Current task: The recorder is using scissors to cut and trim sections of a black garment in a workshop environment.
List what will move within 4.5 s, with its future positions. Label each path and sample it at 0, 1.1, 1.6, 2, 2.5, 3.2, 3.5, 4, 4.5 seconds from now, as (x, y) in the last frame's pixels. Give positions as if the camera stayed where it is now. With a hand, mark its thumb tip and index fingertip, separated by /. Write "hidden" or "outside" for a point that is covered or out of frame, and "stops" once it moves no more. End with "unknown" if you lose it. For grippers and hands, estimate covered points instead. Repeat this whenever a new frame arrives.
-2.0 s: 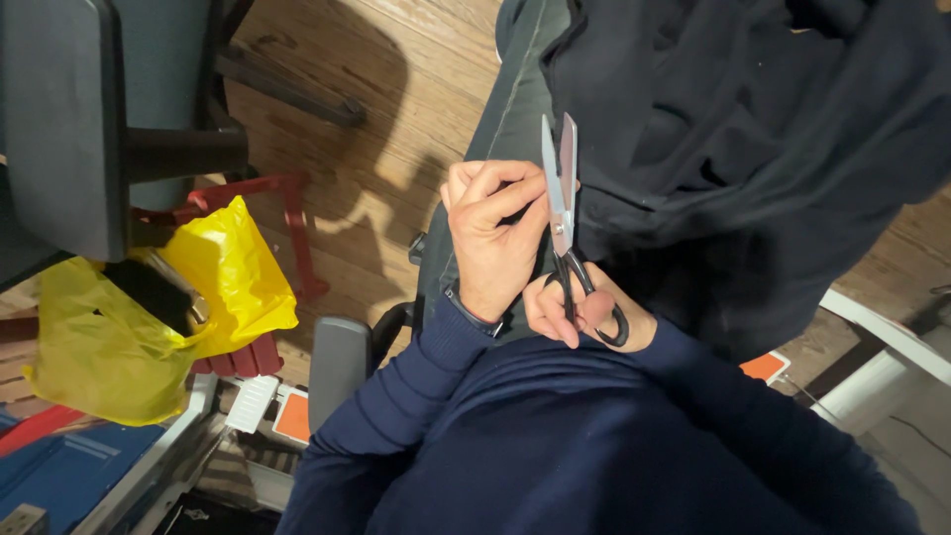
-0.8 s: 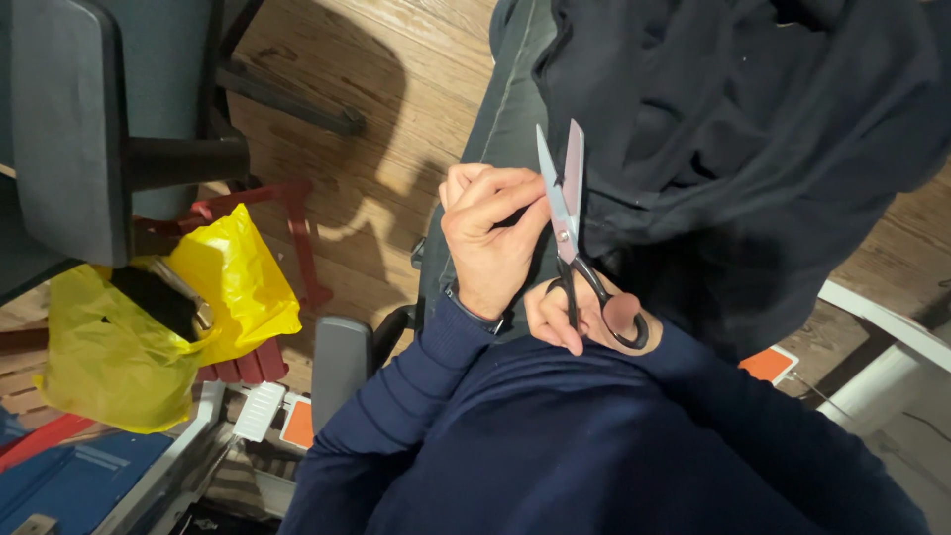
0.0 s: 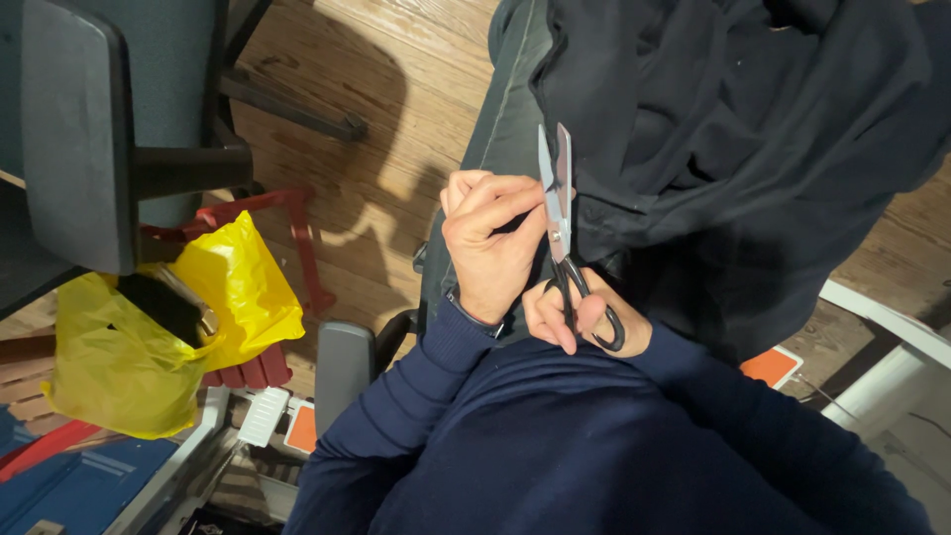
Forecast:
large metal scissors with black handles: (559, 235) (559, 228) (560, 221) (563, 225) (561, 215) (562, 226) (569, 246) (713, 215) (664, 67)
black garment: (721, 159) (719, 164) (721, 162) (720, 164) (723, 163) (720, 166) (720, 167) (695, 143) (709, 148)
left hand: (554, 202)/(550, 192) (558, 207)/(557, 194) (562, 215)/(556, 205) (559, 216)/(559, 204) (559, 220)/(559, 204) (560, 223)/(562, 209) (561, 224)/(556, 208) (520, 144)/(502, 135) (532, 158)/(530, 140)
right hand: (603, 311)/(579, 346) (609, 299)/(580, 337) (627, 288)/(584, 330) (614, 292)/(586, 332) (621, 282)/(588, 327) (610, 288)/(590, 338) (613, 308)/(608, 349) (710, 348)/(684, 323) (592, 135)/(579, 118)

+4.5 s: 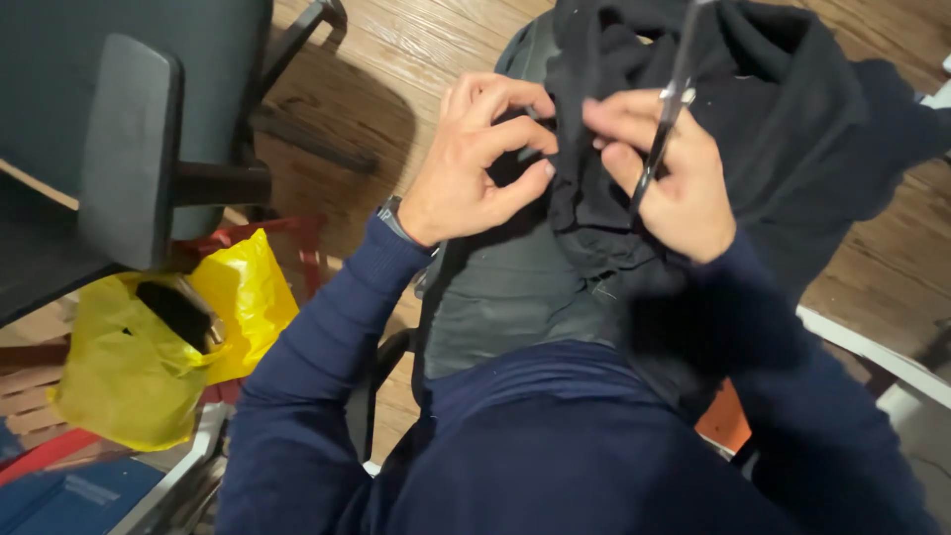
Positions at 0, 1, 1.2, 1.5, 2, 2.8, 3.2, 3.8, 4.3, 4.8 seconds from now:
large metal scissors with black handles: (675, 95) (674, 24) (699, 12) (719, 42) (702, 36) (698, 31) (765, 63) (776, 89) (741, 222) (661, 324)
black garment: (713, 171) (708, 170) (712, 171) (716, 168) (722, 171) (722, 181) (727, 188) (728, 200) (729, 198) (723, 186)
left hand: (547, 170)/(546, 153) (514, 163)/(505, 167) (541, 201)/(517, 183) (515, 199)/(482, 186) (533, 246)/(495, 217) (544, 241)/(545, 199) (582, 237)/(576, 225) (570, 243)/(575, 246) (569, 256)/(578, 247) (574, 284)/(596, 187)
right hand: (604, 153)/(593, 137) (607, 82)/(595, 92) (613, 74)/(602, 89) (676, 40)/(653, 59) (670, 25)/(656, 37) (693, 1)/(688, 9) (720, 55)/(692, 74) (615, 130)/(596, 182) (746, 345)/(783, 301) (720, 415)/(732, 387)

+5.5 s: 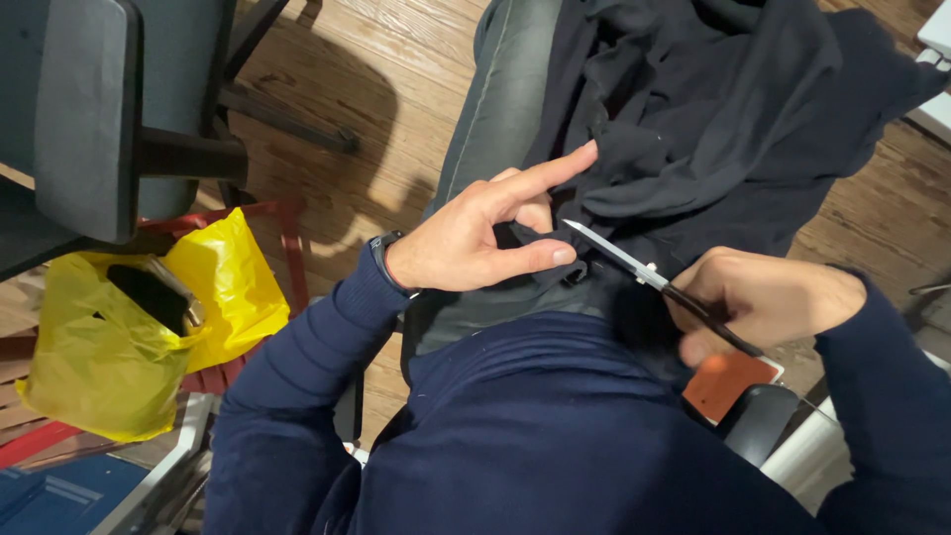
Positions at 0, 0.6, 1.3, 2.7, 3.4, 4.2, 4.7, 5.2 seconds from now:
large metal scissors with black handles: (648, 275) (569, 239) outside (655, 121) outside outside (937, 407) outside
black garment: (701, 149) (712, 145) (707, 174) (694, 161) (769, 451) (671, 328) (668, 344) (698, 368)
left hand: (564, 260)/(589, 147) (530, 179)/(501, 178) (520, 67)/(525, 19) (598, 63)/(618, 53) unknown
right hand: (685, 363)/(728, 336) (590, 240)/(596, 229) (909, 285)/(905, 291) (615, 179)/(630, 177) outside (800, 233)/(797, 233) (717, 359)/(783, 357) (746, 368)/(817, 357)

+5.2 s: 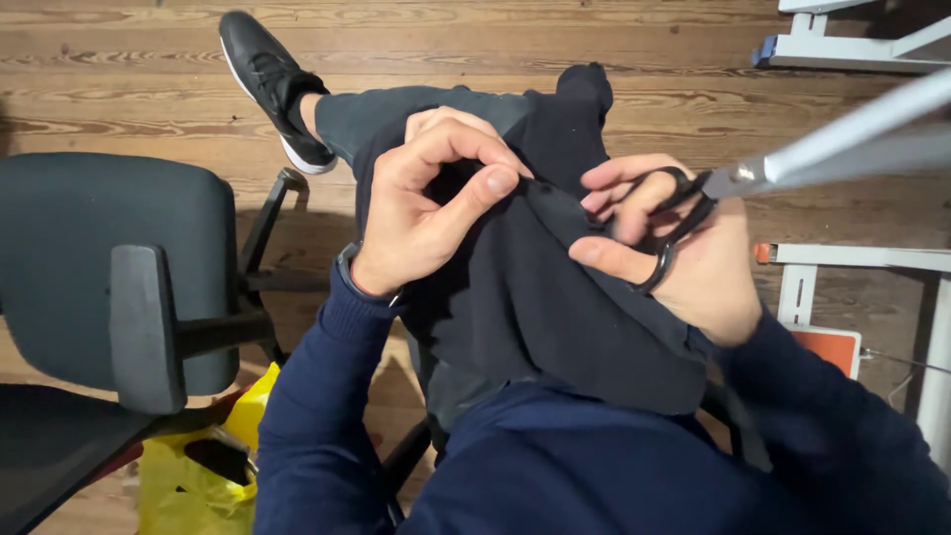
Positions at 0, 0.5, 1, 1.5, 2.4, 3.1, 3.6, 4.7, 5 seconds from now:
large metal scissors with black handles: (746, 174) (768, 81) (772, 60) (703, 27) (666, 153) (637, 163) (640, 168) (647, 174) (657, 174)
black garment: (542, 267) (529, 257) (523, 245) (521, 232) (504, 226) (511, 226) (508, 229) stops
left hand: (510, 180)/(504, 175) (512, 176)/(480, 141) (495, 164)/(479, 130) (525, 131)/(523, 130) (526, 173)/(528, 153) (534, 177)/(533, 152) (538, 180)/(535, 157) (541, 185)/(534, 163) (540, 186)/(538, 165)
right hand: (582, 253)/(624, 218) (599, 214)/(614, 196) (656, 184)/(662, 172) (572, 165)/(572, 126) (681, 245)/(745, 181) (658, 255)/(722, 184) (659, 255)/(721, 191) (670, 247)/(740, 190) (690, 235)/(753, 189)

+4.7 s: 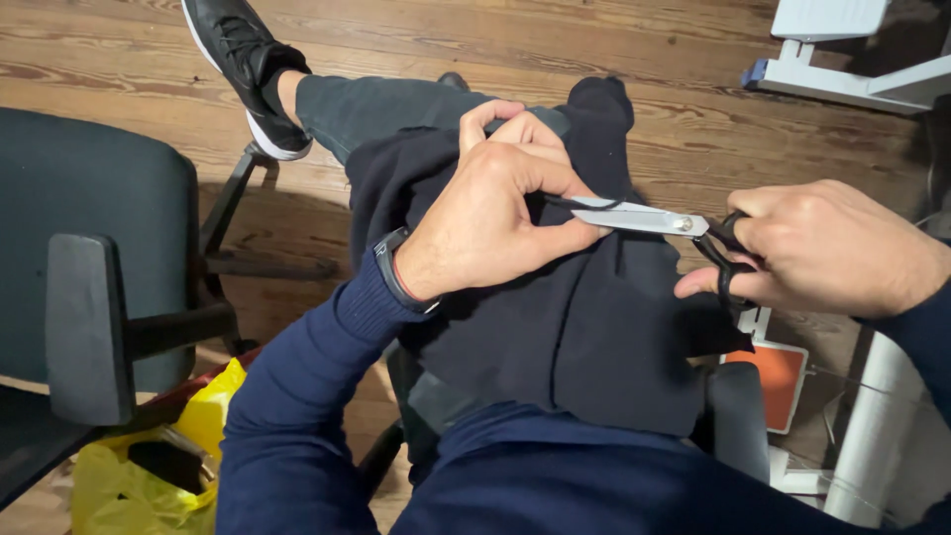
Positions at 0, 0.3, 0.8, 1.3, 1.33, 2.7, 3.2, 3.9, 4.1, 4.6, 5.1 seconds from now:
left hand: (592, 235)/(586, 211) (590, 235)/(590, 213) (572, 231)/(575, 200) (573, 230)/(569, 203) (572, 230)/(568, 202) (584, 244)/(572, 216) (585, 236)/(573, 210) (566, 229)/(567, 204) (565, 231)/(569, 205) (566, 227)/(572, 205) (565, 221)/(555, 197)
right hand: (697, 302)/(776, 257) (716, 291)/(784, 254) (695, 291)/(756, 253) (684, 293)/(765, 239) (683, 293)/(764, 239) (687, 284)/(767, 244) (691, 280)/(781, 244) (685, 290)/(772, 248) (679, 295)/(763, 248) (678, 286)/(766, 243) (694, 274)/(768, 243)

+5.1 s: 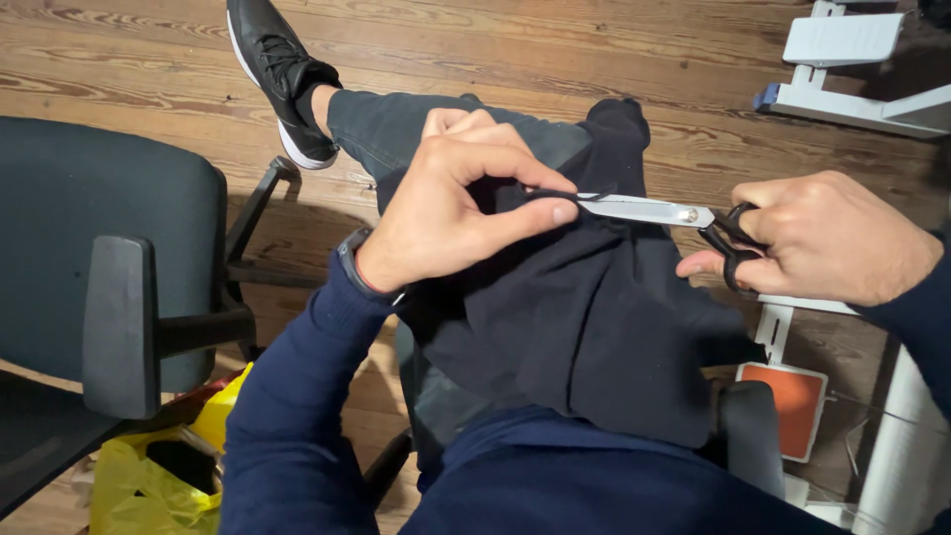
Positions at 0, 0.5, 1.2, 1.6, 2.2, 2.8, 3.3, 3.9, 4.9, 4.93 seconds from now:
large metal scissors with black handles: (688, 215) (676, 217) (678, 219) (680, 220) (665, 213) (668, 217) stops
left hand: (569, 224)/(559, 201) (565, 230)/(564, 210) (569, 238)/(559, 209) (568, 235)/(564, 208) (561, 225)/(556, 203) (568, 231)/(557, 211) (566, 238)/(560, 222) (571, 252)/(560, 209) (565, 237)/(567, 213) (565, 236)/(566, 212)
right hand: (699, 278)/(772, 248) (684, 296)/(768, 248) (694, 282)/(776, 242) (688, 287)/(772, 244) (673, 297)/(753, 248) (678, 285)/(756, 243) (690, 287)/(778, 239) (692, 281)/(776, 240) (677, 293)/(762, 245) (678, 293)/(762, 245)

